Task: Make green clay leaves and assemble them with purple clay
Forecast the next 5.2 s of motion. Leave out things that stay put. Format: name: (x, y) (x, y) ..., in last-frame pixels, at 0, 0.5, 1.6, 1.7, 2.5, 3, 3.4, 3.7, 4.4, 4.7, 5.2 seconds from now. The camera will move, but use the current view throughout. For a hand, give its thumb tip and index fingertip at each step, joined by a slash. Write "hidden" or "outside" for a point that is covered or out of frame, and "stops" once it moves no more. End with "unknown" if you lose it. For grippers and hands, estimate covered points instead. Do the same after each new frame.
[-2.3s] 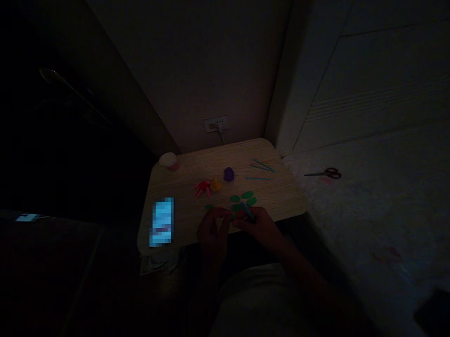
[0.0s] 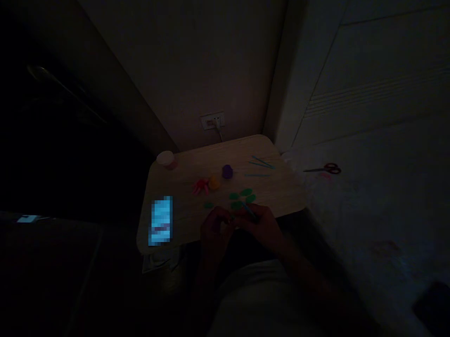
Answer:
left hand: (237, 219)/(229, 223) (237, 221)/(234, 221) (225, 214)/(227, 220) (227, 215)/(228, 219) (238, 222)/(236, 217) (237, 221)/(235, 221) (235, 219)/(231, 214) (235, 219)/(234, 219) (234, 224)/(237, 225) (236, 225)/(242, 226) (239, 224)/(241, 219)
right hand: (232, 219)/(233, 217) (235, 213)/(239, 220) (248, 206)/(241, 212) (246, 207)/(241, 213) (237, 217)/(237, 215) (238, 217)/(240, 216) (237, 217)/(241, 217) (237, 218)/(241, 218) (239, 226)/(241, 226) (238, 222)/(243, 222) (240, 221)/(245, 223)

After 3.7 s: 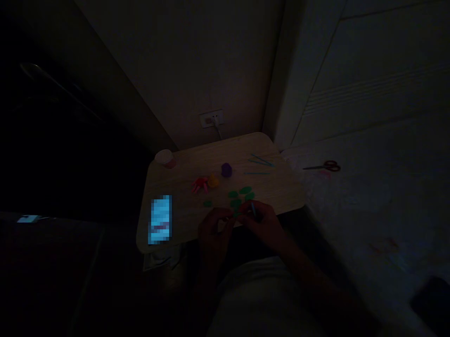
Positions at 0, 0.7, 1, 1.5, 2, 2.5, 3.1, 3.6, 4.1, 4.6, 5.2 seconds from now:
left hand: (233, 218)/(232, 217) (233, 222)/(235, 224) (234, 223)/(241, 224) (238, 222)/(239, 217) (242, 221)/(244, 213) (244, 224)/(247, 216) (247, 226)/(249, 221) (246, 226)/(253, 221) (245, 225)/(246, 219) (243, 225)/(244, 219) (237, 220)/(237, 216)
right hand: (236, 216)/(240, 216) (238, 224)/(239, 224) (236, 220)/(242, 220) (239, 219)/(243, 221) (238, 221)/(243, 222) (237, 224)/(244, 225) (237, 229)/(241, 227) (237, 234)/(240, 232) (238, 226)/(243, 226) (236, 226)/(241, 225) (235, 219)/(239, 219)

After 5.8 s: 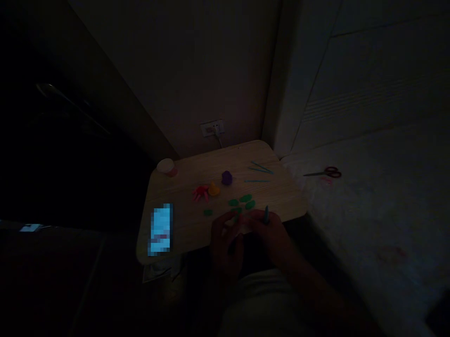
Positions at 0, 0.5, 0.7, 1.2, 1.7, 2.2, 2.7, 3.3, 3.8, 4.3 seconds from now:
blue plastic sculpting tool: (266, 215) (259, 220) (259, 220) (262, 217) (255, 223) (259, 222) (265, 217) (263, 207) (268, 204) (265, 212)
green clay leaf: (238, 213) (238, 226) (238, 228) (237, 225) (235, 231) (234, 231) (243, 226) (254, 214) stops
left hand: (238, 233)/(244, 218) (236, 232)/(239, 229) (237, 231)/(239, 229) (231, 231)/(238, 226) (238, 232)/(239, 226) (239, 233)/(238, 225) (239, 230)/(236, 222) (249, 230)/(257, 217) (252, 229)/(259, 215) (255, 234)/(258, 216)
right hand: (240, 219)/(244, 223) (234, 232)/(240, 233) (234, 231)/(240, 231) (237, 222)/(243, 226) (231, 232)/(237, 234) (235, 228)/(240, 231) (248, 221)/(250, 226) (257, 211)/(260, 212) (262, 208)/(264, 212) (261, 214)/(256, 209)

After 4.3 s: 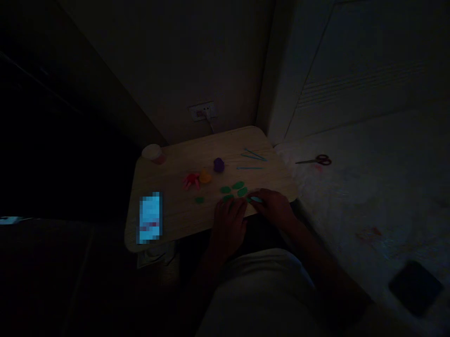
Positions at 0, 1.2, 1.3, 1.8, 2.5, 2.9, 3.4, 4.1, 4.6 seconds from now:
blue plastic sculpting tool: (256, 199) (258, 210) (259, 211) (261, 205) (260, 210) (258, 209) (257, 207) (260, 206) (263, 200)
right hand: (252, 201)/(247, 196) (261, 212)/(247, 197) (262, 213)/(248, 198) (260, 207)/(248, 199) (260, 210)/(248, 201) (260, 211)/(248, 203) (258, 208)/(247, 203) (262, 208)/(250, 202) (264, 202)/(262, 198)

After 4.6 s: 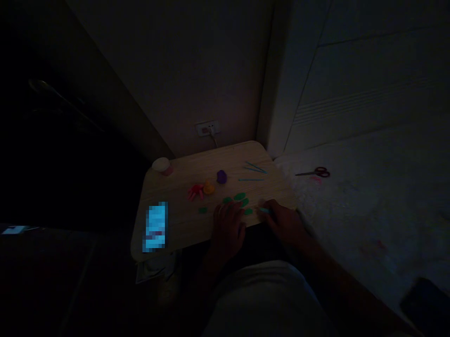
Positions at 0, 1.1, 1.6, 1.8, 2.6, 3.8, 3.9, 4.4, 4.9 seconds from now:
blue plastic sculpting tool: (264, 211) (255, 217) (254, 217) (253, 217) (253, 216) (255, 217) (257, 218) (258, 214) (259, 214)
left hand: (243, 224)/(247, 211) (242, 226)/(251, 217) (242, 226)/(251, 216) (243, 227)/(252, 216) (243, 229)/(253, 215) (245, 229)/(253, 213) (245, 229)/(254, 212) (248, 230)/(255, 214) (249, 230)/(255, 213)
right hand: (265, 213)/(263, 209) (257, 220)/(255, 223) (259, 221)/(255, 223) (259, 220)/(255, 221) (259, 221)/(256, 223) (260, 219)/(258, 220) (261, 218)/(258, 220) (262, 218)/(261, 220) (264, 216)/(262, 218)

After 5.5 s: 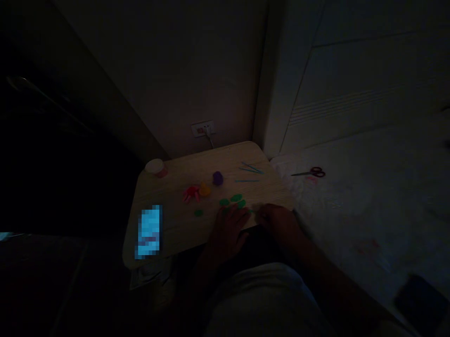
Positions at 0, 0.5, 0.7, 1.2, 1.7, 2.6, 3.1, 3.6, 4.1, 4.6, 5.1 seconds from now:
blue plastic sculpting tool: (256, 213) (257, 211) (257, 208) (259, 203) (252, 206) (258, 202) (256, 206) (257, 212) (259, 216) (259, 214) (258, 212)
left hand: (245, 234)/(253, 214) (245, 232)/(252, 216) (245, 232)/(252, 216) (242, 232)/(247, 217) (244, 230)/(243, 216) (244, 235)/(253, 218) stops
right hand: (261, 216)/(260, 218) (261, 216)/(258, 217) (261, 214)/(258, 216) (265, 206)/(261, 205) (254, 212)/(250, 207) (261, 207)/(259, 210) (265, 213)/(259, 208) (263, 217)/(256, 212) (264, 219)/(258, 219) (264, 217)/(261, 219) (264, 215)/(261, 217)

